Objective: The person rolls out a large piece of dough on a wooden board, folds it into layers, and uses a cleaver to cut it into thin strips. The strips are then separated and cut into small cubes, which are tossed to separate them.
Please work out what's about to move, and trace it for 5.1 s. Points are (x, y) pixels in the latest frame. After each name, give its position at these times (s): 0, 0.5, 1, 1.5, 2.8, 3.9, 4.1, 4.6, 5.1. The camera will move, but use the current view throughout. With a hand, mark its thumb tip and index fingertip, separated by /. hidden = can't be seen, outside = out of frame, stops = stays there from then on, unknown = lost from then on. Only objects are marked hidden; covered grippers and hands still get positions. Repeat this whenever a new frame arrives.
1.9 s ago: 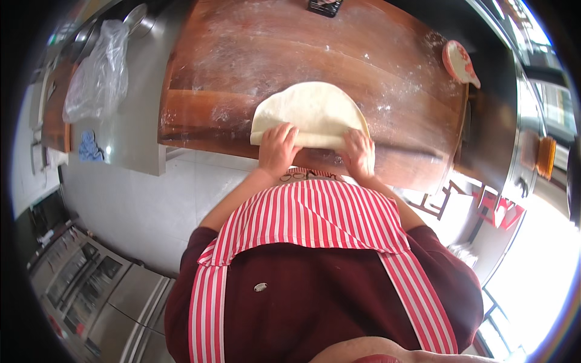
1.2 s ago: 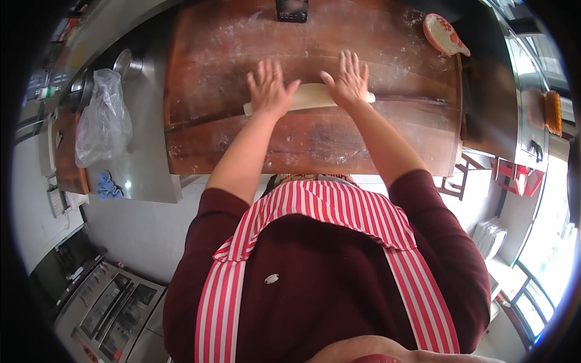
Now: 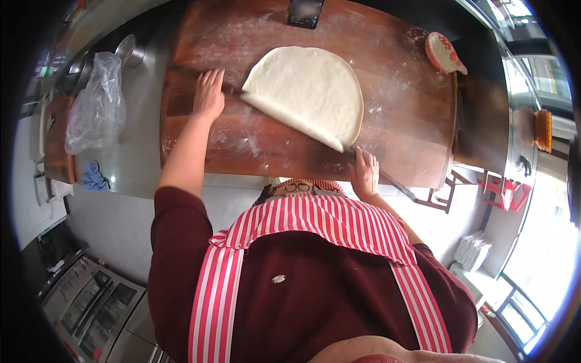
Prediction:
pale round dough sheet: (304, 93) (301, 103) (295, 117) (291, 115) (289, 100) (278, 98) (282, 69) (297, 106) (297, 106)
long dark wooden rolling pin: (292, 122) (299, 140) (296, 131) (306, 149) (291, 120) (274, 110) (277, 78) (300, 155) (325, 141)
left hand: (218, 90)/(222, 70) (225, 170)/(224, 159) (253, 181)/(248, 169) (265, 201)/(267, 185) unknown
right hand: (352, 164)/(358, 146) (370, 125)/(381, 113) (338, 144)/(336, 147) (312, 159)/(305, 132) (319, 97)/(324, 67) (331, 103)/(330, 78) (339, 77)/(344, 58) (375, 155)/(378, 141) (408, 109)/(411, 99)

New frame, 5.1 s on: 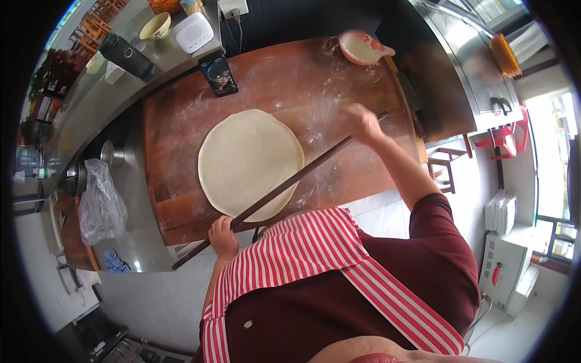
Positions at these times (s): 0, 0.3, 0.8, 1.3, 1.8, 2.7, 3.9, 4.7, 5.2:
pale round dough sheet: (251, 164) (251, 164) (251, 164) (251, 164) (251, 164) (251, 164) (250, 164) (238, 151) (279, 161)
long dark wooden rolling pin: (286, 185) (299, 192) (301, 206) (271, 227) (260, 231) (264, 177) (267, 200) (233, 172) (266, 175)
left hand: (231, 228)/(231, 219) (248, 244)/(248, 233) (263, 246)/(262, 236) (244, 253)/(243, 246) (236, 263)/(234, 255) (237, 238)/(234, 229) (257, 249)/(253, 235) (241, 177)/(228, 169) (261, 160)/(241, 145)
right hand: (344, 124)/(342, 113) (358, 47)/(357, 41) (367, 39)/(366, 39) (259, 118)/(257, 116) (260, 126)/(255, 127) (332, 62)/(332, 62) (277, 185)/(262, 169) (257, 151)/(247, 137) (291, 148)/(300, 121)

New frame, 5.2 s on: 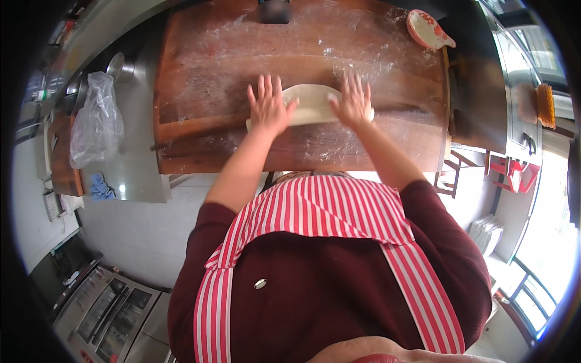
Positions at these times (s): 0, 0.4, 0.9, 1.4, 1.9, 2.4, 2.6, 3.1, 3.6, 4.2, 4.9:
pale round dough sheet: (310, 106) (302, 94) (300, 91) (320, 134) (319, 95) (317, 96) (318, 112) (315, 69) (316, 95) (316, 109) (315, 114)
long dark wooden rolling pin: (295, 117) (287, 97) (290, 92) (303, 133) (305, 95) (304, 97) (304, 121) (305, 73) (304, 130) (317, 162) (306, 127)
left hand: (294, 100)/(276, 79) (298, 82)/(278, 60) (261, 71)/(240, 53) (308, 143)/(307, 120) (325, 93)/(313, 70) (285, 92)/(266, 68) (283, 134)/(264, 107) (266, 79)/(256, 62) (245, 137)/(250, 126) (263, 181)/(269, 169) (257, 190)/(254, 179)
right hand: (328, 97)/(346, 74) (304, 75)/(322, 52) (329, 61)/(348, 43) (333, 135)/(338, 113) (319, 80)/(328, 61) (349, 83)/(366, 64) (353, 135)/(365, 107) (369, 78)/(376, 61) (391, 135)/(387, 126) (398, 143)/(396, 135) (301, 60)/(305, 58)

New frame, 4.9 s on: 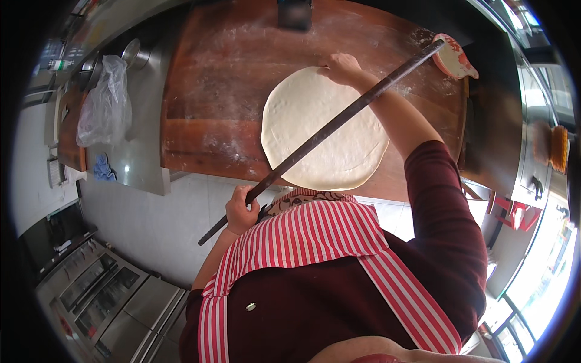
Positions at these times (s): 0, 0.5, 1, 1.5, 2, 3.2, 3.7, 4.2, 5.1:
pale round dough sheet: (325, 129) (340, 112) (334, 123) stops
long dark wooden rolling pin: (313, 142) (326, 138) (320, 153) (335, 155) (338, 157) (307, 159) (300, 127) (300, 127) (314, 165)
left hand: (254, 199)/(252, 187) (263, 175)/(265, 163) (293, 161)/(299, 153) (286, 174)/(293, 162) (278, 180)/(281, 154) (281, 166)/(292, 153) (280, 132)/(292, 118) (283, 134)/(292, 121) (283, 183)/(293, 170)
right hand: (319, 70)/(324, 68) (394, 107)/(396, 110) (364, 165)/(358, 166) (389, 162)/(389, 171) (443, 55)/(441, 48) (375, 68)/(379, 62) (340, 137)/(339, 135) (376, 140)/(375, 138) (357, 130)/(352, 126)

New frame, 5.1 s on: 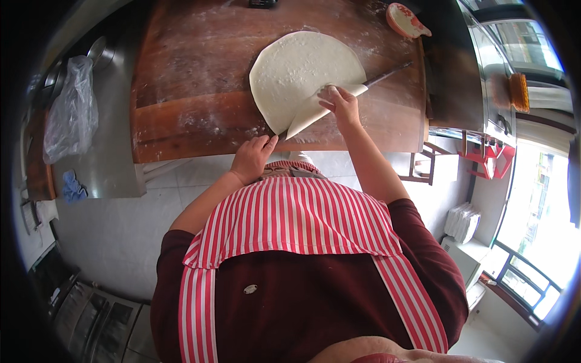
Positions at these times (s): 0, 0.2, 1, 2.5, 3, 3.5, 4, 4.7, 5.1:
pale round dough sheet: (306, 83) (307, 83) (296, 58) (284, 94) (283, 92) (304, 97) (309, 110) (303, 118) (304, 117)
long dark wooden rolling pin: (295, 128) (302, 130) (281, 74) (273, 93) (272, 111) (292, 94) (300, 127) (312, 127) (307, 131)
left hand: (267, 153)/(275, 137) (270, 163)/(278, 152) (285, 78)/(270, 55) (260, 84)/(247, 63) (229, 123)/(223, 97) (251, 107)/(245, 90) (258, 145)/(253, 129) (254, 145)/(256, 126) (254, 149)/(257, 126)
right hand: (331, 89)/(325, 87) (321, 124)/(324, 102) (313, 73)/(313, 49) (312, 77)/(325, 56) (344, 116)/(350, 98) (366, 97)/(372, 90) (371, 123)/(373, 112) (402, 28)/(402, 23) (399, 19)/(400, 17)

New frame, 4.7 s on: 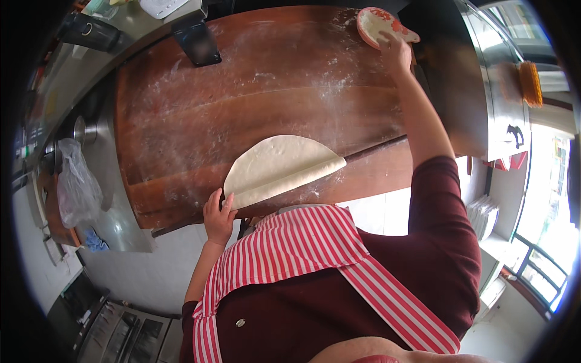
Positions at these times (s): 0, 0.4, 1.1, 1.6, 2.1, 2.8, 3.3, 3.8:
pale round dough sheet: (281, 170) (280, 171) (274, 172) (273, 177) (271, 175) (281, 169) (277, 167) (270, 152)
long dark wooden rolling pin: (289, 182) (284, 190) (262, 196) (259, 197) (263, 195) (272, 192) (271, 184) (252, 140)
left hand: (235, 210)/(232, 194) (235, 213)/(232, 195) (239, 210)/(238, 199) (240, 210)/(234, 199) (239, 209)/(235, 198) (237, 211)/(232, 199) (232, 209)/(225, 198) (202, 167)/(208, 157)
right hand: (381, 41)/(381, 33) (380, 24)/(382, 20) (308, 149)/(305, 141) (335, 155)/(331, 145) (296, 154)/(291, 148) (357, 69)/(362, 59) (357, 153)/(355, 147) (343, 105)/(339, 98)

